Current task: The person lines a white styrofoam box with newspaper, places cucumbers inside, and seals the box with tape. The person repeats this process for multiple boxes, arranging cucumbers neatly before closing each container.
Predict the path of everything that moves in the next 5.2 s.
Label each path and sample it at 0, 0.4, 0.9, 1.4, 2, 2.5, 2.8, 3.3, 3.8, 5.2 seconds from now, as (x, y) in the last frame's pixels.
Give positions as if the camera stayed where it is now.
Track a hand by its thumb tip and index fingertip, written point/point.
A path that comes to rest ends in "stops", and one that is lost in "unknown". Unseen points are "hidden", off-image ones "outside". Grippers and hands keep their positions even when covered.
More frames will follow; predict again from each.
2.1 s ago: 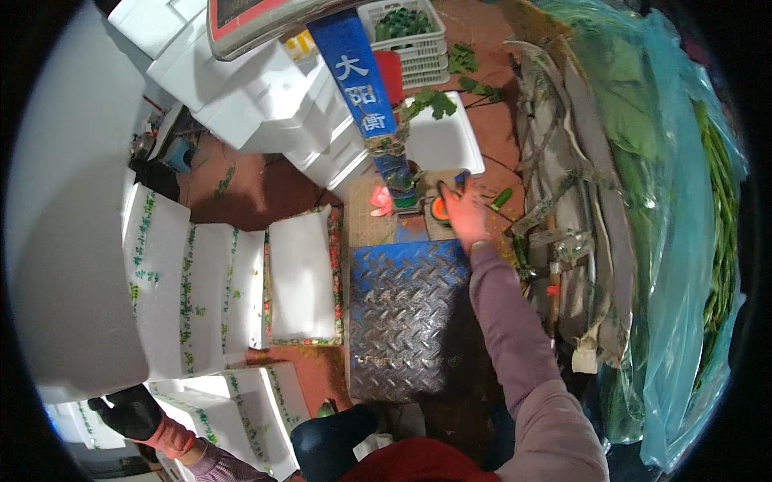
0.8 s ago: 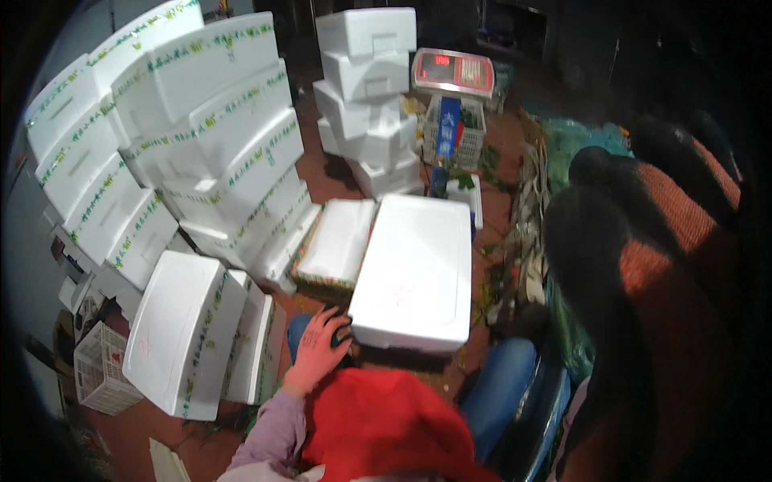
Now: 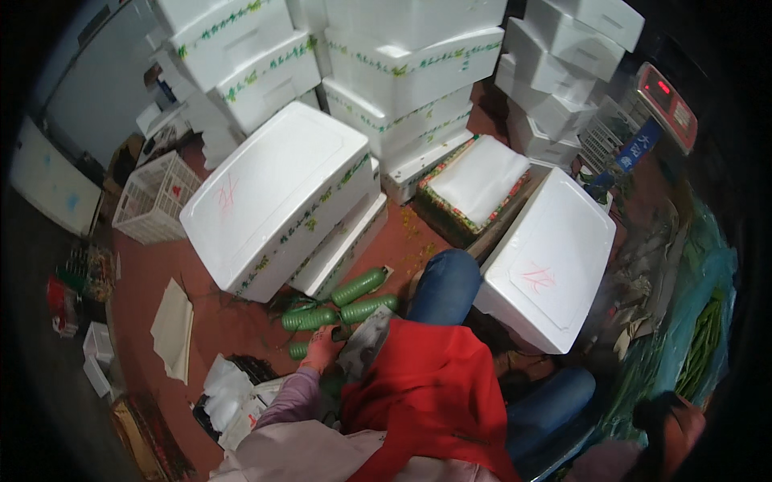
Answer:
white foam lid: (552, 255) (552, 255) (552, 255) (552, 255) (552, 255) (559, 253) (588, 241) (414, 257) (399, 247) (399, 247)
crumpled newspaper: (365, 341) (385, 350) (389, 352) (360, 305) (375, 234) (371, 266) (371, 266) (371, 266) hidden hidden
newspaper sheet with photo: hidden hidden hidden hidden hidden hidden hidden hidden (261, 439) (472, 302)
left hand: (344, 341)/(335, 325) (370, 354)/(345, 339) (367, 358)/(358, 352) (335, 270)/(330, 260) (375, 246)/(328, 212) (512, 281)/(499, 254) (517, 293)/(513, 246) (249, 391)/(224, 396) (273, 412)/(258, 423) (452, 306)/(458, 275)
right hand: (648, 439)/(654, 400) (528, 382)/(524, 363) (512, 377)/(510, 355) (518, 381)/(522, 353) (487, 286)/(517, 249) (572, 328)/(581, 329) (600, 337)/(611, 329) (439, 380)/(449, 320) (422, 381)/(410, 340) (456, 343)/(463, 311)

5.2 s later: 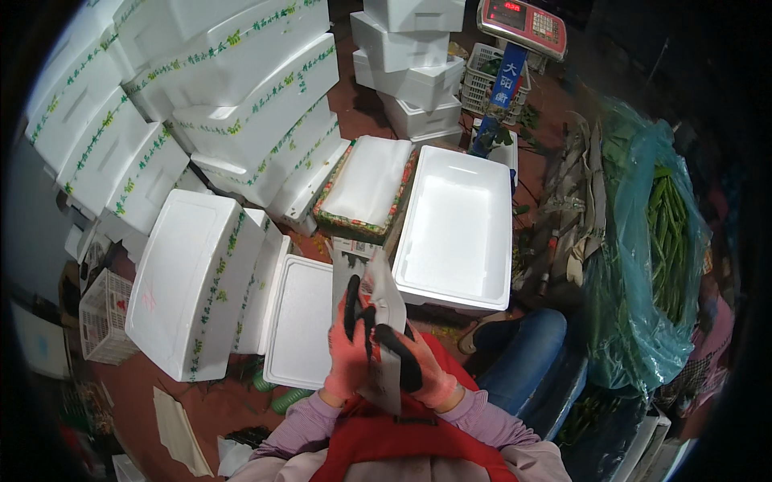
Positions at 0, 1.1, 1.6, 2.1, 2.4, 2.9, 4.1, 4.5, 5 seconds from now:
newspaper sheet with photo: (368, 313) (397, 189) (431, 225) (443, 222) (421, 201) stops
newspaper sheet with dense text: hidden (474, 230) (526, 263) (552, 257) (536, 243) (526, 218) (460, 234) (446, 242) (450, 239)
left hand: (361, 322)/(355, 290) (411, 250)/(396, 201) (417, 242)/(395, 205) (432, 255)/(434, 233) (530, 311)/(537, 241) (546, 278)/(554, 248) (378, 243)/(387, 233) (413, 265)/(428, 241) (460, 267)/(468, 233)
right hand: (376, 355)/(368, 324) (476, 289)/(464, 270) (571, 290)/(575, 271) (599, 295)/(610, 281) (578, 275)/(587, 265) (585, 256)/(603, 236) (502, 258)/(509, 243) (524, 250)/(516, 244) (498, 241)/(513, 235)

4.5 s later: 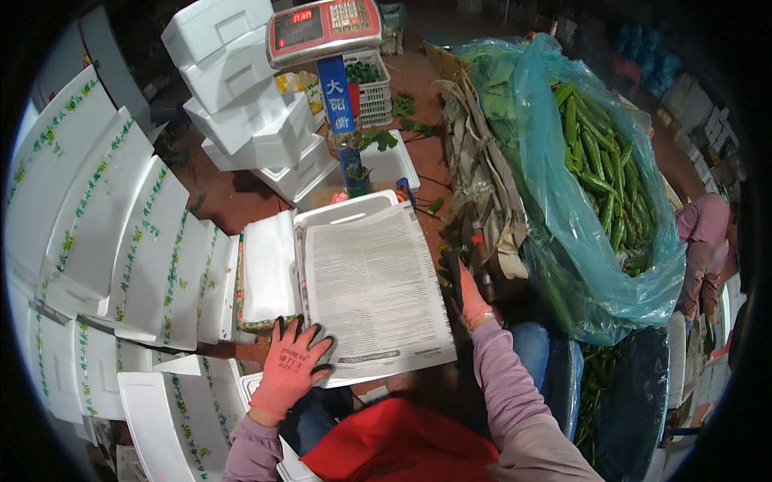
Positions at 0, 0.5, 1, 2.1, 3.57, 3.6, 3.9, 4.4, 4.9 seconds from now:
newspaper sheet with dense text: (372, 292) (379, 279) (378, 282) (376, 285) (375, 318) stops
newspaper front page with red masthead: hidden hidden hidden hidden (595, 478) (589, 477) (518, 394) (420, 326) (346, 221)
left hand: (329, 366)/(330, 338) (391, 319)/(382, 280) (405, 299)/(387, 264) (382, 340)/(378, 302) (465, 413)/(487, 375) (463, 405)/(479, 367) (397, 347)/(400, 332) (367, 345)/(353, 324) (298, 208)/(300, 213)
right hand: (450, 265)/(439, 261) (414, 277)/(430, 257) (407, 275)/(432, 245) (434, 380)/(460, 361) (607, 421)/(607, 394) (613, 416)/(613, 385) (630, 321)/(574, 297) (505, 320)/(503, 304) (386, 181)/(390, 178)

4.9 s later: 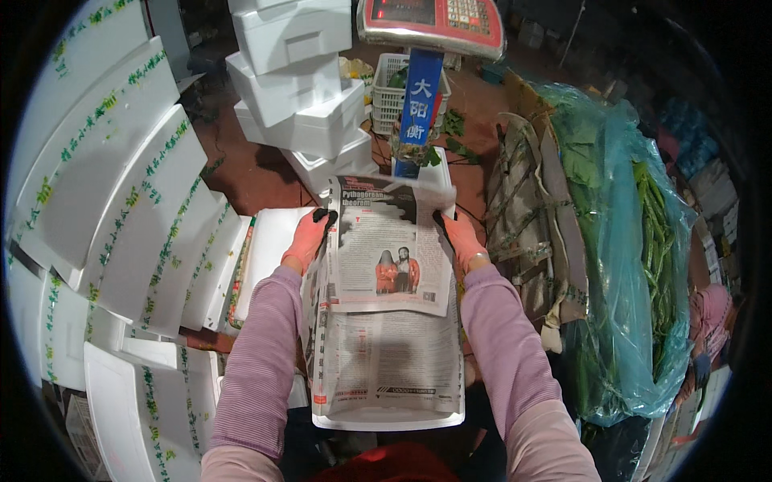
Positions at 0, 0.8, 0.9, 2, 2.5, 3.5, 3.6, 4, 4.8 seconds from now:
white foam box: (388, 337) (396, 357) (400, 361) (394, 355) stops
newspaper front page with red masthead: (390, 247) (391, 280) (395, 289) (389, 273) (383, 263) stops
folded newspaper pages: hidden hidden hidden hidden hidden outside outside outside (299, 468)
left hand: (332, 213)/(332, 218) (342, 261)/(333, 242) (350, 276)/(338, 249) (348, 297)/(343, 295) (373, 397)/(379, 369) outside outside outside outside
right hand: (440, 209)/(442, 206) (444, 227)/(461, 208) (419, 259)/(420, 234) (414, 293)/(411, 281) (412, 403)/(417, 385) unknown

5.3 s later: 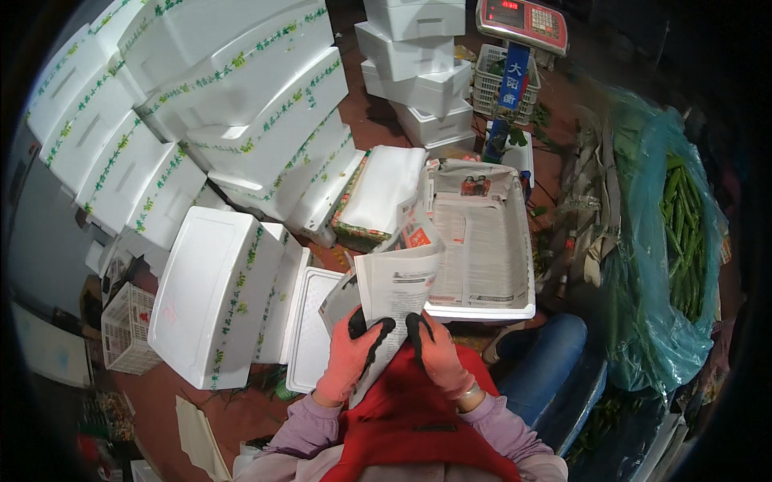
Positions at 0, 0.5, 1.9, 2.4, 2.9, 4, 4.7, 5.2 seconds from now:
newspaper sheet with red headings: hidden (450, 272) (415, 229) (400, 299) (429, 282) (475, 288) (478, 291) (470, 315)
folded newspaper pages: (386, 295) (378, 289) (305, 317) stops
left hand: (383, 326)/(380, 310) (356, 311)/(341, 292) (411, 243)/(407, 201) (442, 262)/(440, 221) (401, 167)/(398, 142) (494, 366)/(502, 340) (457, 329)/(473, 293) (455, 323)/(465, 288)
right hand: (410, 330)/(411, 312) (446, 310)/(437, 315) (482, 325)/(486, 221) (483, 264)/(494, 214) (505, 280)/(507, 253) (547, 300)/(548, 292) (525, 303)/(545, 289) (500, 328)/(488, 314)

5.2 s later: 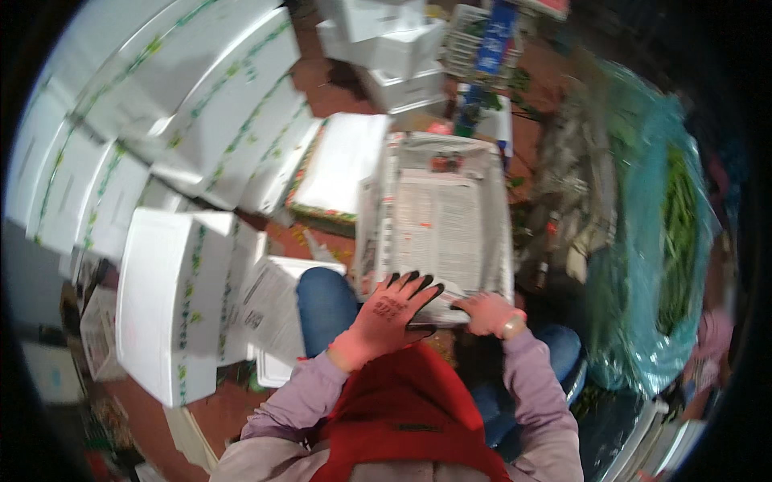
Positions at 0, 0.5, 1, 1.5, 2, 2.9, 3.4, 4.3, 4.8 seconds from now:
folded newspaper pages: (268, 311) (289, 317) (298, 311) (327, 270) (307, 215) (342, 321) (342, 325) (349, 320) (335, 301)
left hand: (422, 325)/(432, 289) (262, 337)/(252, 349) (278, 330)/(272, 328) (295, 311)/(277, 290) (245, 254)/(237, 198) (303, 297)/(311, 282) (296, 299)/(303, 278) (300, 303)/(307, 295) (240, 291)/(231, 269)
right hand: (473, 322)/(460, 305) (470, 329)/(467, 288) (439, 327)/(428, 295) (335, 321)/(344, 268) (351, 309)/(395, 194) (354, 308)/(353, 278) (342, 311)/(348, 283) (351, 309)/(360, 279) (469, 240)/(489, 209)

